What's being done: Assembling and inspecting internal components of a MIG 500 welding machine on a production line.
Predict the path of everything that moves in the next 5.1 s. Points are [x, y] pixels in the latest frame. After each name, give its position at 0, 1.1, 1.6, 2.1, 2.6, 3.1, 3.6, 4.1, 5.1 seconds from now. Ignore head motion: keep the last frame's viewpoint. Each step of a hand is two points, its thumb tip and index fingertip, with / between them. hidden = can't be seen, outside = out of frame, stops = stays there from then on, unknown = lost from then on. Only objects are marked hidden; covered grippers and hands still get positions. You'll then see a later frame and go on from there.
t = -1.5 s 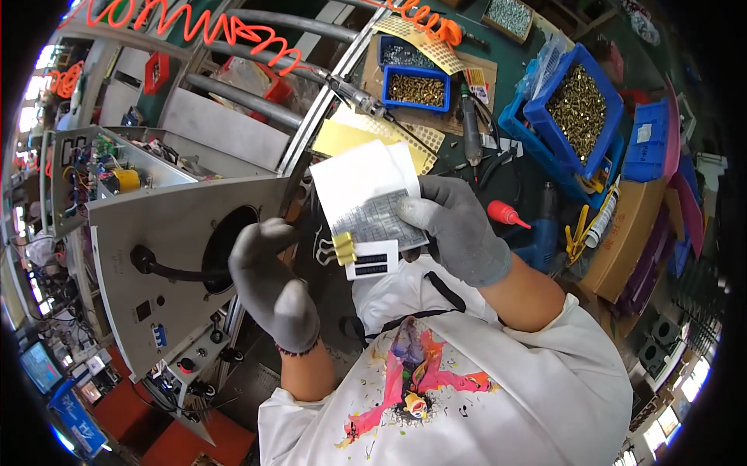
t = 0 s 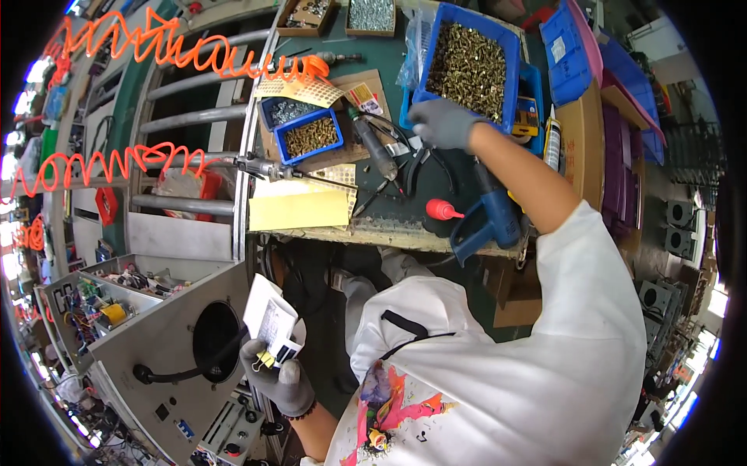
white backing strip with silver labels: [270, 311] [251, 335] [243, 332] [251, 324] [257, 307] [282, 315] [244, 361] [221, 404] [219, 411]
small sticker sheets with yellow binder clip: [278, 353] [269, 366] [256, 369] [264, 364] [279, 341] [317, 363] [280, 403] [252, 431] [251, 431]
metal tweezers: [385, 126] [385, 126] [385, 126] [380, 133] [396, 184] [329, 336] [265, 399] [206, 421] [217, 422]
left hand: [289, 371]/[257, 342] [278, 371]/[252, 357] [262, 382]/[239, 355] [273, 379]/[246, 349] [267, 346]/[257, 336] [295, 364]/[302, 336] [285, 390]/[275, 383] [253, 435]/[241, 413] [266, 435]/[233, 420]
right hand: [420, 126]/[418, 121] [371, 133]/[376, 129] [439, 151]/[437, 149] [400, 151]/[399, 147] [384, 210]/[372, 198] [317, 346]/[310, 345] [292, 372]/[267, 373] [208, 408]/[200, 403] [240, 417]/[223, 410]

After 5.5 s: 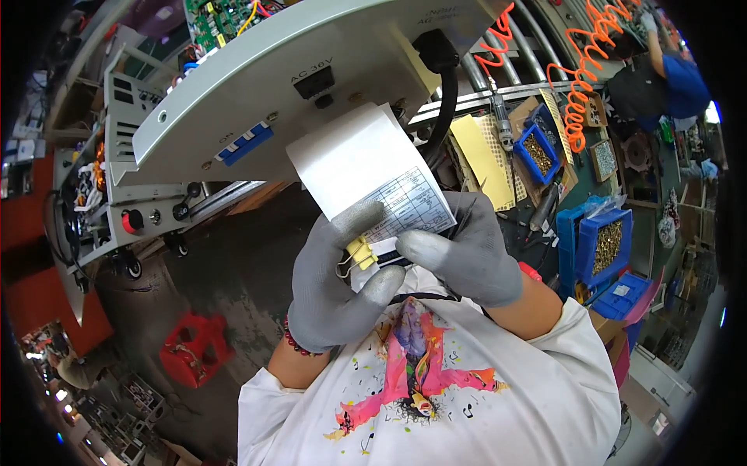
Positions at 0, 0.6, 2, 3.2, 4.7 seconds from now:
white backing strip with silver labels: [373, 177] [397, 180] [360, 190] [364, 205] [361, 208]
small sticker sheets with yellow binder clip: [373, 254] [391, 257] [363, 251] [378, 278] [367, 264]
metal tweezers: [460, 221] [482, 228] [484, 269] [462, 326] [434, 256]
left hand: [398, 278]/[363, 205] [354, 253]/[347, 210] [375, 271]/[334, 215] [389, 300]/[357, 228] [376, 277]/[367, 243]
right hand: [406, 240]/[391, 220] [420, 244]/[403, 228] [447, 266]/[439, 239] [406, 301]/[409, 267] [396, 268]/[402, 246]

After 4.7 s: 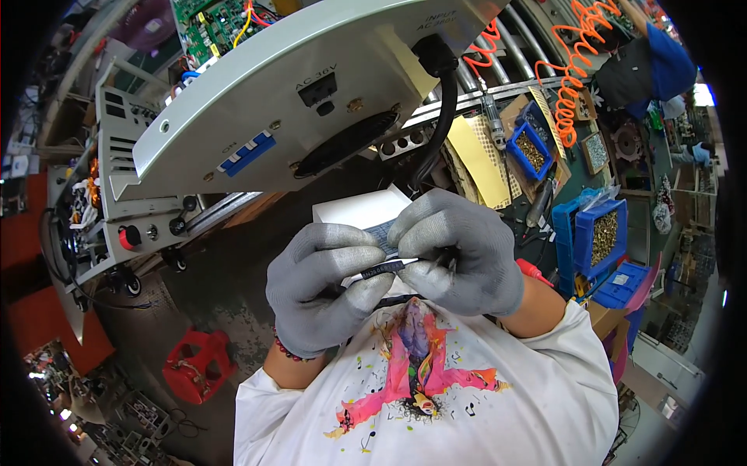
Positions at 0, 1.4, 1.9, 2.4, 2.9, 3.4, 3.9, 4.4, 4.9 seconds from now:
white backing strip with silver labels: [366, 216] [364, 224] [382, 218] [387, 245] [381, 232] [374, 202] [366, 191] stops
small sticker sheets with yellow binder clip: [376, 270] [380, 254] [348, 230] [360, 232] [352, 214] [344, 181] [337, 170] stops
metal tweezers: [444, 259] [425, 245] [422, 208] [363, 75] [367, 59] [371, 57] [353, 61] [348, 76] [349, 65]
small black sticker: hidden hidden [384, 216] [317, 82] [332, 71] [339, 65] [313, 65] [307, 76] [306, 63]
left hand: [385, 283]/[374, 250] [380, 263]/[365, 248] [357, 238]/[346, 227] [365, 245]/[344, 205] [359, 226]/[328, 176] [351, 189]/[297, 125] [345, 177]/[290, 121] [346, 174]/[289, 123] [349, 173]/[285, 115]
right hand: [405, 272]/[410, 251] [470, 245]/[457, 227] [459, 215]/[462, 205] [398, 74]/[409, 63] [409, 51]/[425, 46] [412, 47]/[430, 45] [383, 67]/[393, 56] [386, 87]/[391, 75] [377, 80]/[389, 67]

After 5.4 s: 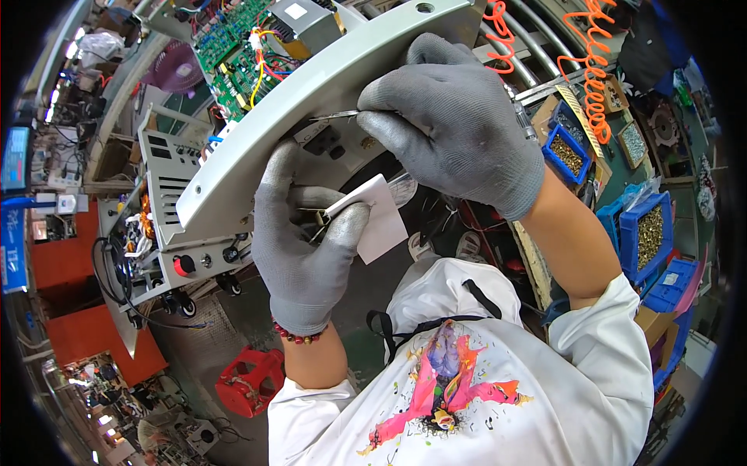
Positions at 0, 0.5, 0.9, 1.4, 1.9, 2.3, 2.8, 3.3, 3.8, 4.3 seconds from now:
white backing strip with silver labels: [383, 216] [387, 220] [387, 212] [386, 209] [412, 184] [428, 292] [414, 205] [412, 216] [295, 269] [331, 254]
small sticker sheets with yellow binder clip: [351, 198] [356, 202] [358, 193] [361, 186] [398, 162] [434, 285] [428, 189] [385, 216] [303, 362] [289, 331]
metal tweezers: [343, 114] [344, 114] [343, 113] [347, 114] [457, 122] [498, 203] [497, 220] [455, 221] [431, 245] [393, 259]
left hand: [360, 204]/[285, 153] [363, 213]/[295, 155] [363, 203]/[288, 150] [358, 197]/[288, 146] [387, 172]/[316, 114] [413, 296]/[360, 251] [391, 195]/[310, 137] [388, 211]/[332, 134] [360, 315]/[302, 315] [361, 316]/[304, 274]
right hand: [371, 123]/[380, 110] [374, 123]/[383, 110] [377, 119]/[381, 108] [375, 123]/[384, 109] [479, 134]/[469, 119] [502, 214]/[500, 198] [503, 239]/[497, 219] [458, 236]/[448, 220] [421, 283]/[398, 236] [366, 290]/[353, 268]

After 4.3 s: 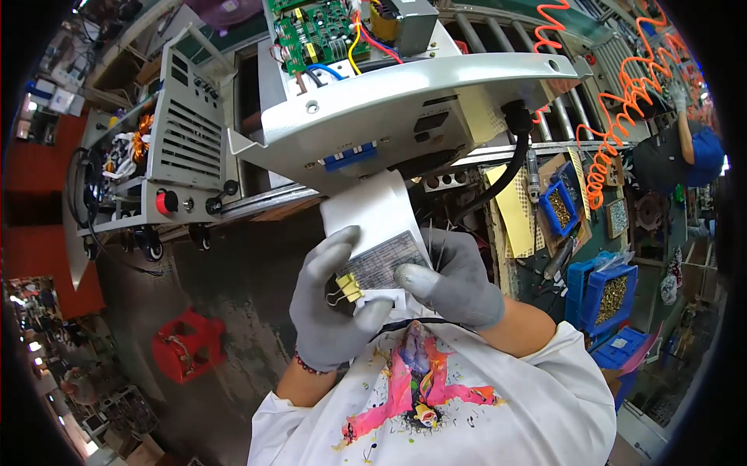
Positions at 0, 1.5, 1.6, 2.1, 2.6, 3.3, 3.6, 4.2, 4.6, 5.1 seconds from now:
white backing strip with silver labels: [376, 231] [423, 275] [431, 272] [579, 289] [574, 372] [522, 324] [459, 329] [402, 299] [407, 260] [418, 275]
small sticker sheets with yellow binder clip: [364, 296] [309, 256] [304, 255] [411, 269] [546, 256] [559, 246] stops
metal tweezers: [434, 250] hidden hidden hidden [598, 390] [568, 302] [526, 272] hidden hidden hidden
left hand: [388, 299]/[346, 242] [275, 240]/[305, 228] [275, 236]/[306, 226] [397, 249]/[402, 253] [540, 250]/[533, 242] [523, 308]/[520, 288] [444, 330]/[448, 310] [393, 291]/[395, 255] [431, 331]/[368, 266] [410, 314]/[393, 288]
right hand: [402, 274]/[389, 250] [453, 224]/[438, 229] [463, 222]/[446, 220] [625, 276]/[617, 263] [595, 375]/[593, 365] [553, 294]/[548, 276] [504, 296]/[502, 265] [438, 286]/[434, 275] [430, 297]/[430, 283] [432, 312]/[435, 279]

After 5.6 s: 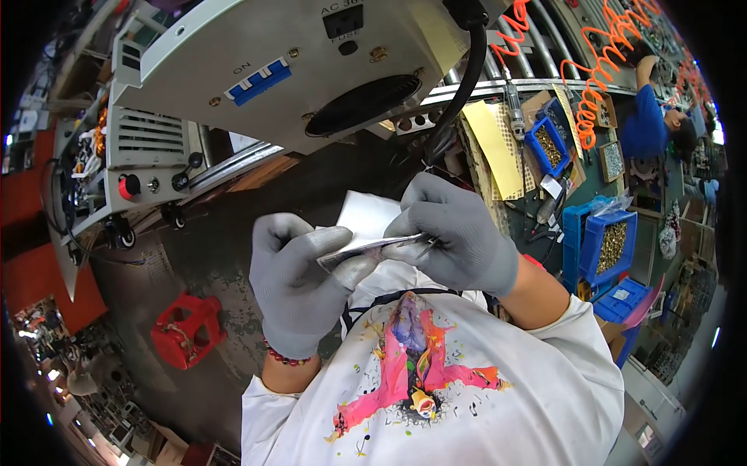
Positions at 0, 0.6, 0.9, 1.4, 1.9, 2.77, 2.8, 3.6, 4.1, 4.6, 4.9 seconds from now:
white backing strip with silver labels: [366, 228] [357, 234] [348, 218] [361, 244] [350, 232] [303, 202] [305, 194] [308, 158] [308, 144] stops
metal tweezers: [427, 247] [430, 252] [440, 239] [418, 219] [398, 201] [344, 87] [345, 84] [340, 81] [336, 81] [333, 82] [338, 93]
silver specification label: hidden hidden hidden [358, 232] [351, 215] [305, 113] [305, 111] [299, 104] [295, 98] stops
left hand: [367, 256]/[339, 235] [371, 271]/[350, 261] [362, 256]/[344, 240] [344, 228]/[336, 204] [330, 228]/[333, 188] [258, 169]/[255, 151] [256, 156]/[250, 136] [266, 130]/[253, 124] [260, 121]/[252, 115] [257, 116]/[251, 114] [265, 121]/[255, 118]
right hand: [399, 253]/[396, 236] [407, 251]/[398, 232] [400, 235]/[395, 221] [398, 224]/[380, 209] [384, 199]/[378, 179] [342, 101]/[336, 82] [342, 95]/[338, 77] [353, 93]/[335, 72] [330, 92]/[333, 72] [346, 98]/[331, 70] [334, 99]/[334, 78]

